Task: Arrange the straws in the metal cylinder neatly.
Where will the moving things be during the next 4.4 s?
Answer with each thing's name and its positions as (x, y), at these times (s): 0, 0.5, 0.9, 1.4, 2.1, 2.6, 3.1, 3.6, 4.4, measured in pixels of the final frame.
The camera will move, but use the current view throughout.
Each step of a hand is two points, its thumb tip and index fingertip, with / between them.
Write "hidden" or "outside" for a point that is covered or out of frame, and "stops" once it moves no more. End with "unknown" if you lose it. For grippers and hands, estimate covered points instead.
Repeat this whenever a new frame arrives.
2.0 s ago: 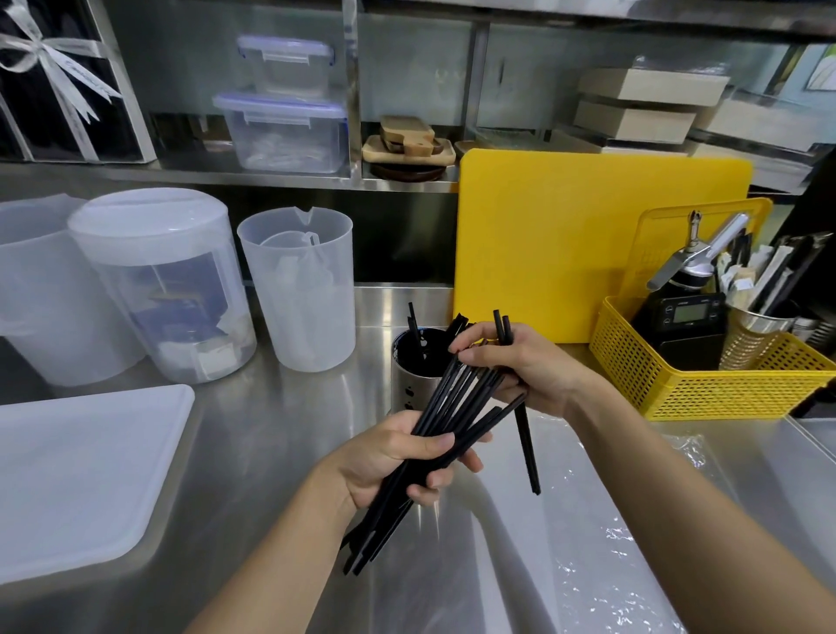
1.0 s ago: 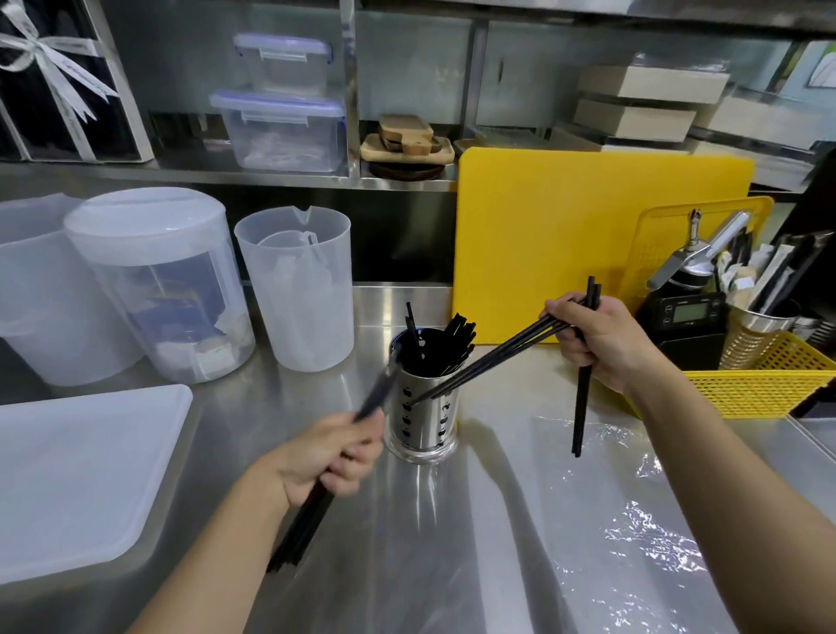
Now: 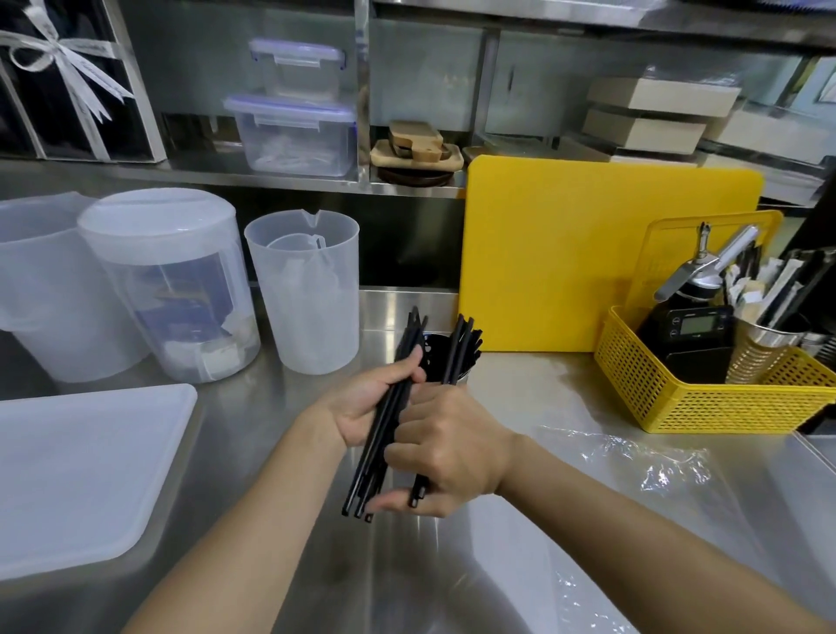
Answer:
bundle of black straws: (387, 418) (396, 391) (355, 340) (398, 324) (471, 261) hidden hidden hidden hidden
bundle of black straws: hidden hidden hidden hidden hidden hidden hidden (455, 343) (479, 296)
left hand: (425, 353)/(420, 378) (436, 347)/(440, 357) (344, 289)/(347, 308) (445, 317)/(425, 336) (359, 261)/(367, 259) (358, 329)/(366, 330) (376, 308)/(390, 310) (466, 320)/(464, 302) (503, 317)/(479, 282)
right hand: (365, 489)/(417, 460) (391, 459)/(422, 445) (445, 352)/(431, 354) (464, 330)/(450, 336) (442, 223)/(455, 239) (379, 332)/(394, 321) (474, 286)/(484, 293) (453, 330)/(466, 338) (485, 254)/(493, 265)

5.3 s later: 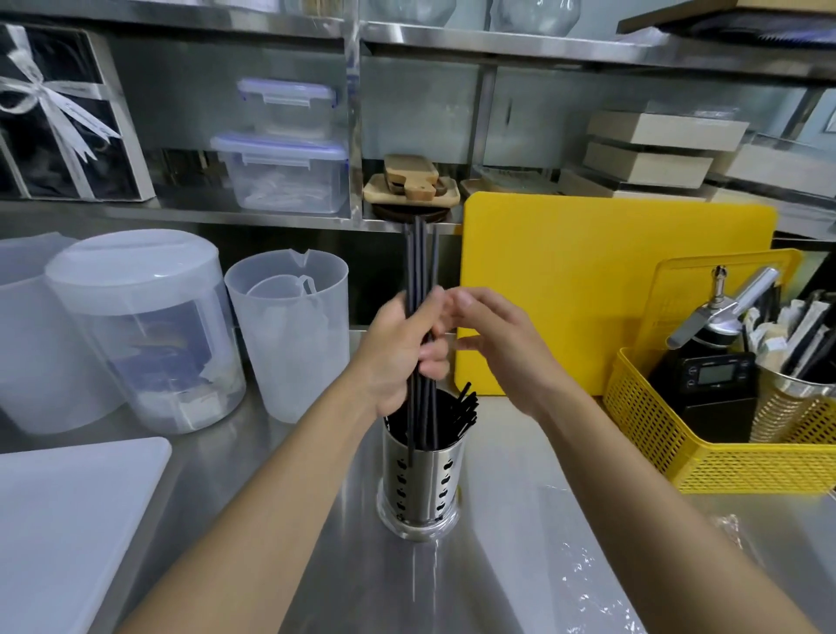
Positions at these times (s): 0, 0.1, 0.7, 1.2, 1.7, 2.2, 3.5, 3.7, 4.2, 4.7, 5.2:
bundle of black straws: (422, 335) (424, 368) (429, 439) (436, 462) (418, 483) (415, 502) (407, 532) (411, 527) (408, 530) (398, 516) (394, 513)
left hand: (441, 287)/(448, 303) (448, 313)/(456, 334) (460, 405)/(473, 396) (469, 427)/(482, 415) (458, 448)/(472, 440) (457, 482)/(479, 449) (455, 544)/(490, 514) (452, 537)/(488, 508) (446, 543)/(485, 522) (425, 476)/(437, 479) (443, 460)/(439, 456)
right hand: (454, 295)/(438, 298) (447, 298)/(434, 299) (443, 357)/(448, 368) (451, 378)/(451, 377) (443, 381)/(450, 388) (455, 382)/(464, 410) (450, 417)/(446, 420) (450, 406)/(451, 415) (487, 372)/(492, 394) (445, 398)/(472, 413) (420, 416)/(450, 431)

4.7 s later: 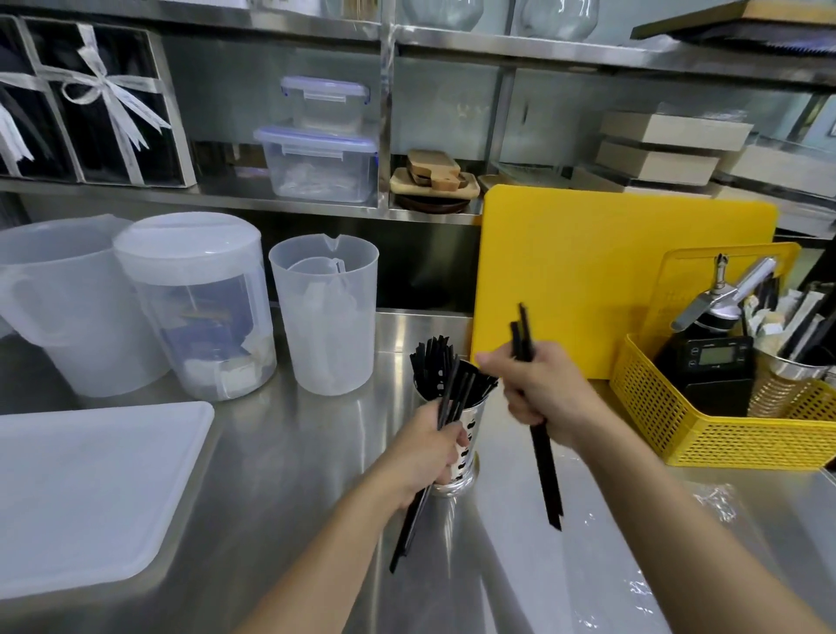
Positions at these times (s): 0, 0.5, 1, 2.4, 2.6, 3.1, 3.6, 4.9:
bundle of black straws: (431, 460) (429, 454) (375, 420) (421, 460) (421, 441) (354, 360) (394, 342) (468, 361)
left hand: (454, 427)/(465, 429) (471, 413)/(467, 410) (365, 373)/(384, 371) (454, 426)/(462, 421) (446, 378)/(480, 390) (333, 306)/(346, 326) (431, 315)/(417, 344) (465, 396)/(456, 373)
right hand: (475, 357)/(499, 370) (451, 374)/(479, 385) (508, 336)/(512, 338) (418, 373)/(471, 397) (366, 471)/(411, 448) (424, 379)/(418, 357) (466, 342)/(446, 356) (443, 345)/(454, 344)

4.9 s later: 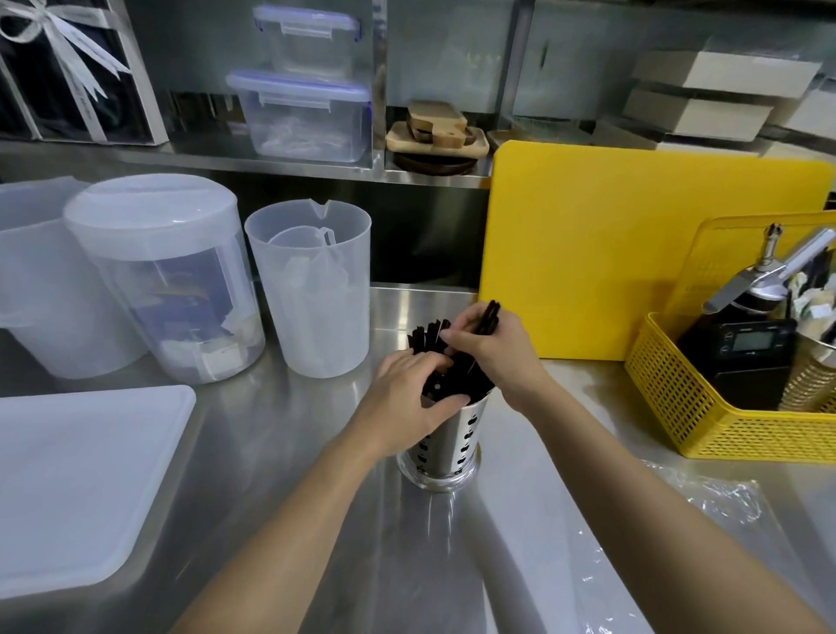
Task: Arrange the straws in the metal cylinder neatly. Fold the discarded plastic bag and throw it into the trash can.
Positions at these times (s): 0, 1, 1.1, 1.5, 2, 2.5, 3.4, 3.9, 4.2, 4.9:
clear plastic bag: (673, 556) (673, 556) (673, 556) (673, 556) outside outside (741, 622) outside outside (771, 569)
left hand: (466, 391)/(456, 364) (453, 393)/(452, 374) (455, 379)/(454, 358) (592, 472)/(584, 450) (616, 571)/(562, 508) (610, 532)/(583, 524) (573, 552)/(610, 574) (616, 571)/(570, 487) (655, 557)/(652, 495) (690, 532)/(652, 520)
right hand: (442, 331)/(455, 331) (441, 337)/(452, 291) (469, 337)/(481, 287) (644, 435)/(670, 407) (764, 591)/(800, 591) (816, 632)/outside outside/(808, 629) outside/(835, 612) (779, 595)/(754, 560) (751, 530)/(772, 536)

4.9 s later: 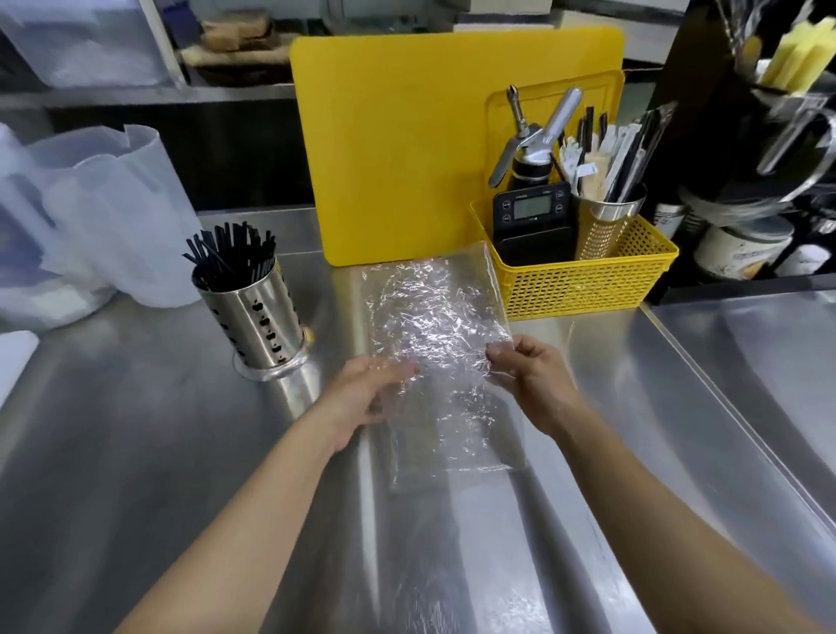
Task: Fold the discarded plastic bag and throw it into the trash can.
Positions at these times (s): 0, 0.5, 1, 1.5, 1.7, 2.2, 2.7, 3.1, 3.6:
clear plastic bag: (441, 363) (449, 385) (463, 445) (468, 499) (542, 555) outside outside outside outside
left hand: (415, 358)/(407, 360) (391, 375)/(392, 381) (377, 360)/(385, 376) (415, 469)/(411, 464) (478, 496)/(474, 489) outside outside outside outside
right hand: (485, 354)/(492, 352) (506, 384)/(500, 376) (513, 392)/(510, 395) (521, 488)/(525, 482) (600, 545)/(612, 534) outside outside outside outside

